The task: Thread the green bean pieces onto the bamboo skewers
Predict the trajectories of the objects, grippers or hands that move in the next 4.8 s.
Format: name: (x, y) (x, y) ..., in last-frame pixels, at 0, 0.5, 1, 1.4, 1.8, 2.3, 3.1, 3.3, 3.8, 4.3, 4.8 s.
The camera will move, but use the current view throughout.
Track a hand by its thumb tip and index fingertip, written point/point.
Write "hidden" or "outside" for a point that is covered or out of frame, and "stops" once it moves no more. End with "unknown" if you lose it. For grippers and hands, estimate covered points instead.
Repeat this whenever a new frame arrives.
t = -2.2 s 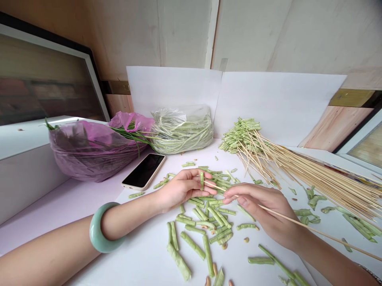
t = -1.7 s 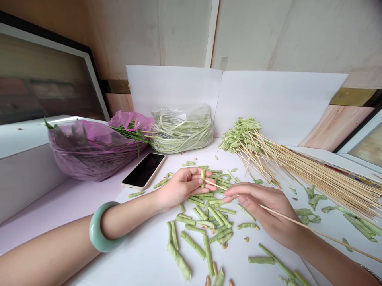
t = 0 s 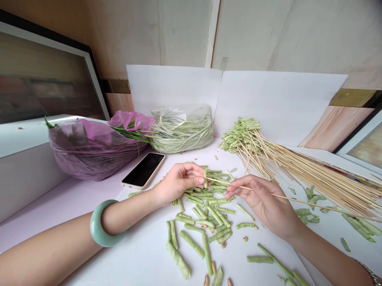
bamboo skewer: (281, 197) (276, 200) (275, 197) (275, 199) (275, 201) (274, 203) (271, 205) (267, 206) (269, 202) (268, 205) (253, 185)
green bean piece: (205, 178) (205, 183) (205, 180) (204, 179) (204, 180) (204, 181) (207, 187) (208, 190) (209, 185) (210, 192) (203, 183)
left hand: (208, 181)/(206, 178) (211, 186)/(206, 184) (208, 185)/(204, 181) (208, 185)/(203, 182) (209, 186)/(202, 184) (210, 188)/(203, 186) (215, 200)/(206, 191) (217, 205)/(207, 194) (213, 197)/(210, 186) (215, 200)/(210, 198) (208, 190)/(203, 189)
right hand: (250, 180)/(235, 188) (241, 187)/(242, 196) (242, 184)/(243, 192) (241, 185)/(243, 193) (239, 186)/(240, 193) (238, 188)/(239, 196) (234, 192)/(236, 201) (233, 194)/(235, 204) (232, 189)/(232, 196) (228, 195)/(226, 201) (237, 184)/(240, 188)

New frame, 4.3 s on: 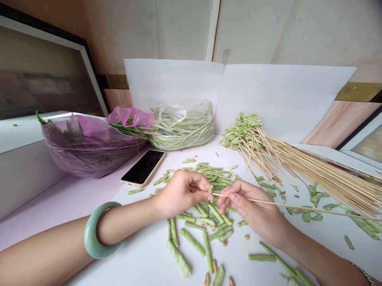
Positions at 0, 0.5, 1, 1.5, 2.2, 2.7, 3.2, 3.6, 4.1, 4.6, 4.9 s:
bamboo skewer: (272, 203) (256, 182) (249, 191) (283, 161) (285, 171) (276, 182) (282, 179) (281, 183) (281, 183) (282, 178) (282, 181)
green bean piece: (211, 190) (204, 181) (210, 190) (242, 167) (238, 180) (233, 186) (240, 177) (237, 177) (240, 177) stops
left hand: (216, 198)/(211, 196) (209, 187)/(204, 187) (215, 196)/(211, 195) (205, 182)/(211, 174) (203, 189)/(213, 187) (200, 194)/(212, 186) (207, 178)/(205, 172) (209, 178)/(203, 168) (209, 177)/(203, 167) (206, 173)/(203, 169) (208, 177)/(199, 173)
right hand: (230, 193)/(228, 200) (239, 181)/(243, 186) (230, 190)/(236, 196) (267, 161)/(268, 162) (264, 174)/(260, 177) (258, 182)/(253, 184) (269, 176)/(278, 183) (268, 181)/(274, 186) (273, 180)/(280, 186) (273, 175)/(279, 181) (270, 179)/(278, 182)

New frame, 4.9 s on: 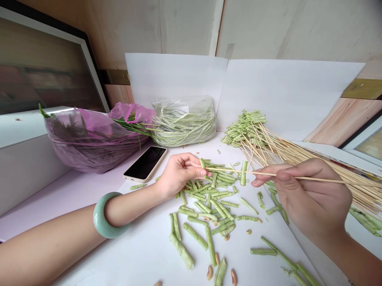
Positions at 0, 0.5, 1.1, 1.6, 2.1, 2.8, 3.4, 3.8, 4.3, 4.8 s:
bamboo skewer: (286, 176) (282, 179) (269, 191) (269, 191) (290, 165) (292, 163) (292, 169) (278, 171) (289, 177) (288, 180)
green bean piece: (244, 173) (233, 176) (218, 185) (217, 184) (246, 169) (248, 172) (240, 176) (232, 179) (237, 174) (238, 174)
green bean piece: (203, 165) (202, 167) (209, 180) (208, 181) (237, 170) (241, 173) (234, 179) (225, 179) (229, 174) (229, 173)
left hand: (210, 173)/(201, 169) (209, 174)/(199, 169) (216, 192)/(208, 182) (217, 191)/(207, 183) (210, 169)/(207, 176) (215, 209)/(222, 186) (209, 184)/(209, 179) (210, 189)/(213, 176) (208, 172)/(203, 165) (209, 170)/(201, 163)
right hand: (274, 175)/(282, 178) (265, 177)/(271, 180) (241, 191)/(249, 195) (239, 190)/(246, 195) (275, 162)/(278, 167) (271, 161)/(272, 168) (262, 169)/(263, 174) (252, 172)/(254, 178) (269, 175)/(273, 179) (269, 178)/(275, 182)

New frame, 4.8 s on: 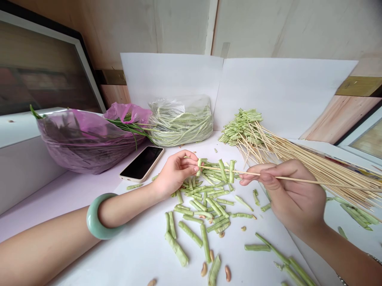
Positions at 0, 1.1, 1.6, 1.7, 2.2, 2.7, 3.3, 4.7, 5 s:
bamboo skewer: (279, 177) (260, 184) (282, 166) (282, 168) (281, 169) (280, 172) (277, 176) (285, 165) (288, 165)
green bean piece: (232, 172) (219, 181) (239, 165) (237, 167) (236, 169) (234, 169) (231, 169) (242, 167) (241, 166)
green bean piece: (223, 171) (210, 180) (231, 165) (228, 167) (227, 169) (225, 169) (223, 168) (232, 167) (232, 167)
green bean piece: (199, 167) (206, 180) (226, 165) (224, 167) (223, 169) (221, 169) (218, 168) (228, 167) (228, 166)
pale green bean piece: hidden hidden hidden hidden (204, 185) (199, 160) (198, 164) (223, 167) (224, 166)
left hand: (204, 169)/(197, 162) (208, 179)/(205, 168) (192, 181)/(214, 181) (193, 183)/(218, 184) (199, 182)/(207, 186) (201, 164)/(203, 160) (205, 165)/(201, 164) (192, 169)/(197, 169) (194, 174)/(202, 178)
right hand: (262, 176)/(266, 179) (247, 182)/(249, 189) (268, 163)/(271, 168) (264, 165)/(267, 170) (264, 166)/(267, 171) (263, 168)/(269, 174) (261, 174)/(266, 176) (271, 163)/(276, 167) (270, 161)/(276, 167)

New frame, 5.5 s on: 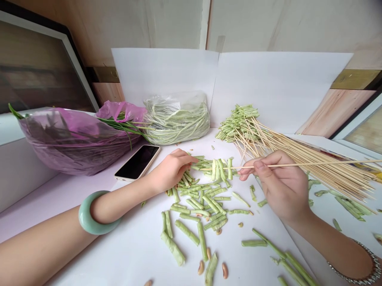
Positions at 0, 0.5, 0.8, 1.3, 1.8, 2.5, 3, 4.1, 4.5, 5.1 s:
bamboo skewer: (276, 165) (274, 169) (274, 169) (272, 183) (272, 184) (268, 178) (262, 182) (274, 164) (272, 168) (272, 169)
green bean piece: (230, 168) (229, 165) (229, 166) (227, 173) (226, 173) (224, 173) (217, 180) (232, 165) stops
green bean piece: (222, 170) (220, 165) (220, 165) (218, 170) (217, 171) (214, 173) (208, 179) (224, 165) (220, 167) (220, 166)
green bean piece: (218, 169) (215, 165) (215, 165) (213, 169) (212, 170) (210, 172) (204, 180) (220, 164) (216, 166) (216, 165)
pale green bean piece: (214, 169) (211, 163) (211, 164) (210, 168) (208, 168) (205, 171) (200, 178) (217, 164) (212, 166) (212, 165)
short green bean piece: hidden (197, 159) (195, 160) (195, 162) (194, 163) (193, 167) (197, 176) (214, 163) (209, 165) (208, 165)
left hand: (188, 166)/(200, 164) (199, 163)/(197, 165) (200, 164)/(197, 165) (200, 167)/(194, 168) (200, 168)/(193, 171) (197, 174)/(194, 174) (202, 185)/(197, 182) (191, 167)/(195, 167) (199, 167)/(195, 164) (194, 162)/(198, 155)
right hand: (256, 164)/(260, 170) (260, 165)/(262, 170) (259, 164)/(262, 171) (259, 180)/(259, 180) (257, 180)/(257, 181) (256, 177)/(260, 180) (242, 183)/(246, 189) (258, 161)/(262, 167) (255, 165)/(259, 169) (259, 166)/(262, 170)

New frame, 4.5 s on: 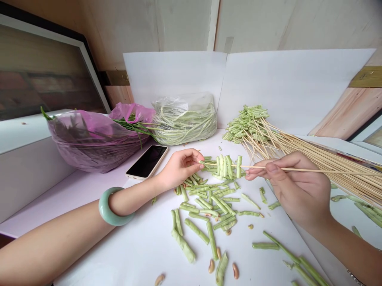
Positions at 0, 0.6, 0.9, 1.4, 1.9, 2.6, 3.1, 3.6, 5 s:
bamboo skewer: (285, 169) (286, 170) (286, 171) (285, 177) (283, 182) (275, 179) (294, 158) (292, 159) (287, 169)
green bean piece: (239, 167) (240, 166) (241, 165) (238, 168) (235, 172) (228, 176) (252, 155) (247, 157) (241, 164)
green bean piece: (230, 167) (230, 166) (231, 165) (228, 167) (225, 169) (219, 175) (242, 154) (239, 158) (231, 163)
green bean piece: (226, 166) (226, 165) (226, 164) (223, 166) (221, 169) (215, 175) (237, 154) (235, 157) (226, 163)
pale green bean piece: (222, 166) (221, 165) (222, 164) (220, 165) (217, 168) (212, 174) (234, 154) (231, 156) (222, 162)
short green bean piece: (218, 165) (218, 165) (218, 163) (216, 165) (214, 167) (209, 174) (230, 153) (228, 155) (218, 162)
short green bean piece: (202, 164) (203, 162) (203, 162) (202, 162) (202, 164) (205, 174) (226, 152) (224, 155) (215, 162)
left hand: (208, 167)/(204, 164) (204, 161)/(207, 155) (204, 160)/(206, 153) (203, 161)/(206, 153) (206, 164)/(205, 156) (209, 175)/(208, 166) (205, 165)/(208, 159) unknown
right hand: (267, 166)/(272, 170) (271, 167)/(274, 171) (271, 166)/(274, 170) (269, 175)/(275, 179) (263, 179)/(267, 183) (255, 178)/(259, 184) (279, 156)/(289, 161) (272, 156)/(281, 161) (271, 165)/(276, 172)

